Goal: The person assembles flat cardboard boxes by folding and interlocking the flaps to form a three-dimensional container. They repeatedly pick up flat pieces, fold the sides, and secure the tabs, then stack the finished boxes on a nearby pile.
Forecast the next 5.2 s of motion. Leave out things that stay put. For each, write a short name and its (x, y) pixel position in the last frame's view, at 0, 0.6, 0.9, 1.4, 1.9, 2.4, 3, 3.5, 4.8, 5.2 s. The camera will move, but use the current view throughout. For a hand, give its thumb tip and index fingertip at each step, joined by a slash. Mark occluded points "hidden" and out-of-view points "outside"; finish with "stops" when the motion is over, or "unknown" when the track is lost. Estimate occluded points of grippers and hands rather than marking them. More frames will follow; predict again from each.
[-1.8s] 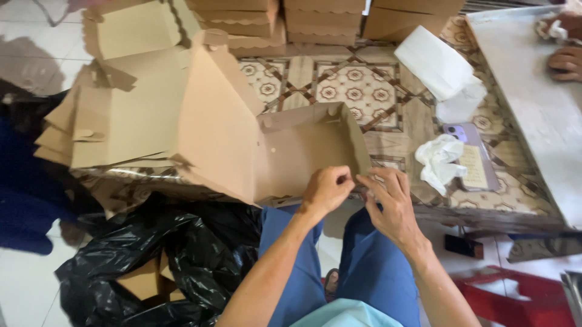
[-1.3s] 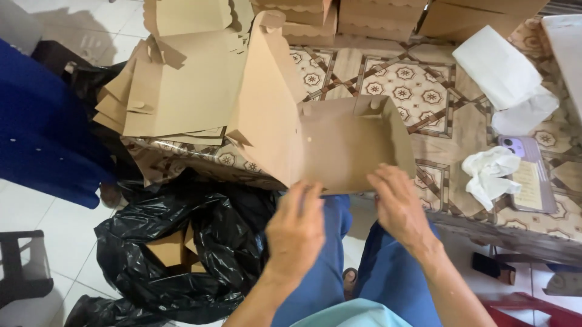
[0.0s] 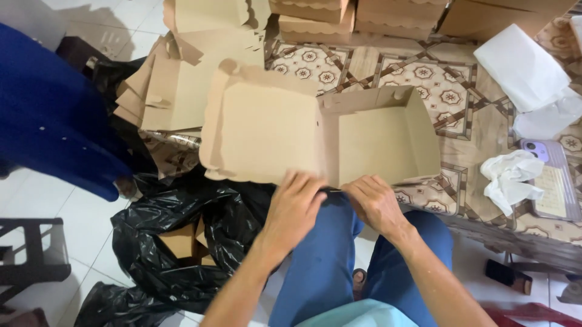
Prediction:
brown cardboard box with scalloped lid: (323, 136) (322, 133) (323, 132) (327, 131) (328, 133) (327, 132) (327, 132) (320, 132) (343, 142) (339, 140)
left hand: (328, 196)/(328, 185) (339, 179)/(336, 181) (344, 173)/(341, 173) (348, 173)/(344, 174) (351, 172)/(348, 174) (336, 167)/(345, 177) (356, 145)/(365, 132) (241, 133)/(180, 102) (312, 184)/(304, 194) (314, 187)/(300, 194)
right hand: (349, 190)/(345, 193) (345, 192)/(345, 195) (343, 184)/(346, 188) (347, 183)/(346, 182) (352, 179)/(354, 185) (350, 192)/(354, 180) (345, 180)/(343, 182) (333, 181)/(324, 179) (324, 198)/(327, 197) (326, 200)/(328, 201)

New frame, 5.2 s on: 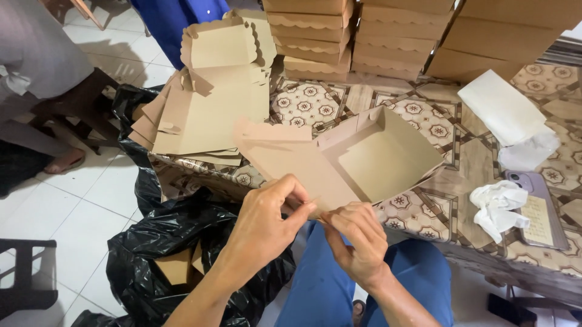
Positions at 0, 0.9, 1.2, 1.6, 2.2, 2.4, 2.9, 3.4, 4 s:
brown cardboard box with scalloped lid: (336, 163) (339, 158) (343, 160) (347, 161) (352, 162) (358, 165) (363, 171) (374, 181) (375, 188)
left hand: (314, 205)/(302, 211) (310, 205)/(303, 215) (312, 208)/(307, 216) (325, 235)/(317, 223) (306, 220)/(305, 224) (299, 213)/(300, 223) (284, 220)/(296, 220) (280, 215)/(295, 215) (261, 192)/(292, 179)
right hand: (325, 218)/(327, 219) (315, 217)/(316, 218) (316, 216)/(316, 214) (319, 215)/(326, 210) (314, 226)/(316, 214) (310, 219)/(316, 218) (312, 225)/(312, 221) (309, 208)/(312, 213) (342, 182)/(336, 183)

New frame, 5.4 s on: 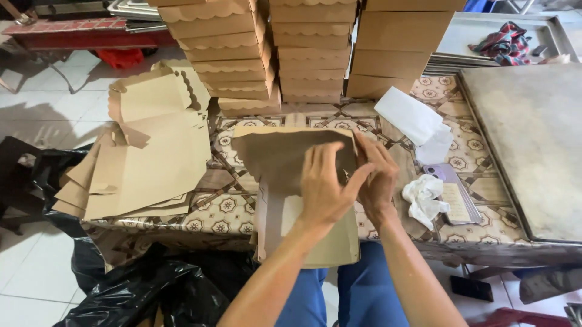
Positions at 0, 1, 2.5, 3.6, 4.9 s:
brown cardboard box with scalloped lid: (305, 193) (301, 195) (302, 199) (310, 210) (301, 221)
left hand: (369, 168)/(342, 150) (354, 166)/(353, 164) (360, 172)/(359, 169) (307, 187)/(299, 182) (265, 273)/(239, 245)
right hand: (355, 148)/(352, 137) (362, 161)/(362, 162) (367, 169)/(365, 167) (368, 166)/(364, 146) (375, 256)/(346, 219)

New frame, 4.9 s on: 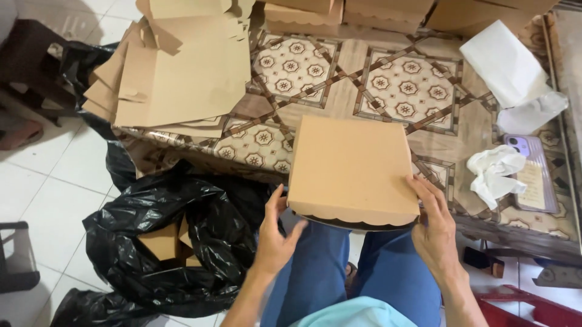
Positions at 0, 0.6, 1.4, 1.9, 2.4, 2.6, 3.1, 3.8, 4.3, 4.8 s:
brown cardboard box with scalloped lid: (351, 173) (355, 148) (359, 144) (360, 143) (363, 141) (362, 140) (366, 137) (376, 134) stops
left hand: (304, 220)/(279, 186) (328, 190)/(302, 156) (324, 182)/(307, 155) (328, 183)/(310, 157) (333, 183)/(313, 158) (333, 183)/(313, 157) (376, 190)/(368, 162) (396, 196)/(384, 179) (384, 185)/(384, 191) (394, 185)/(393, 188)
right hand: (430, 227)/(410, 181) (412, 193)/(393, 171) (413, 194)/(397, 179) (403, 202)/(412, 176) (408, 196)/(406, 183) (404, 193)/(406, 180) (408, 188)/(410, 179) (401, 187)/(406, 184) (397, 185)/(401, 187) (402, 179)/(403, 190)

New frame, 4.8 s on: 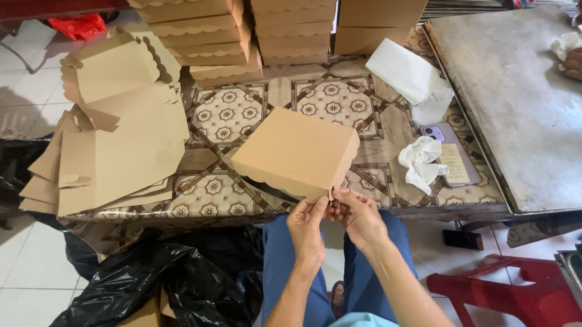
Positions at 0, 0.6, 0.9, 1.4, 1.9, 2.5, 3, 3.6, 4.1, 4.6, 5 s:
brown cardboard box with scalloped lid: (296, 156) (302, 153) (300, 154) (303, 156) (308, 157) (312, 156) (316, 152) (319, 153) (320, 151) (318, 152) (315, 148)
left hand: (326, 198)/(328, 201) (339, 197)/(336, 197) (334, 193)/(332, 194) (334, 198)/(328, 190) (343, 192)/(343, 193) (341, 189)/(345, 197) (354, 193)/(352, 194) (251, 170)/(236, 164) (259, 155)/(261, 163) (262, 155)/(261, 159) (265, 158)/(260, 154)
right hand: (333, 191)/(336, 200) (340, 193)/(341, 195) (345, 188)/(336, 193) (344, 190)/(346, 200) (351, 192)/(351, 197) (356, 191)/(356, 196) (355, 188)/(353, 193) (355, 194)/(358, 200) (360, 189)/(356, 194) (365, 184)/(358, 190) (368, 176)/(360, 184)

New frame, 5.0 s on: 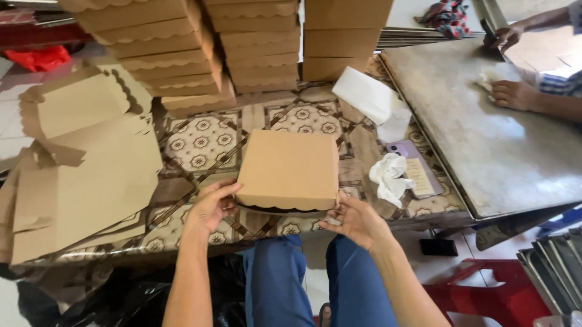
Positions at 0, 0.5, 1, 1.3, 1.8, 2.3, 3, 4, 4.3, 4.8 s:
brown cardboard box with scalloped lid: (289, 171) (286, 172) (285, 175) (289, 170) (297, 168) (302, 169) (300, 163) (315, 163) stops
left hand: (241, 183)/(237, 180) (241, 190)/(236, 184) (242, 194)/(235, 182) (251, 208)/(241, 194) (264, 205)/(257, 198) (268, 208)/(260, 201) (274, 205)/(265, 196) (287, 205)/(271, 179) (288, 205)/(274, 179) (282, 202)/(272, 178)
right hand: (340, 194)/(334, 201) (323, 197)/(326, 196) (323, 198)/(326, 196) (330, 188)/(333, 186) (335, 186)/(337, 190) (350, 173)/(349, 182) (347, 167)/(344, 153) (356, 180)/(361, 158) (359, 178)/(363, 158) (359, 179)/(364, 162)

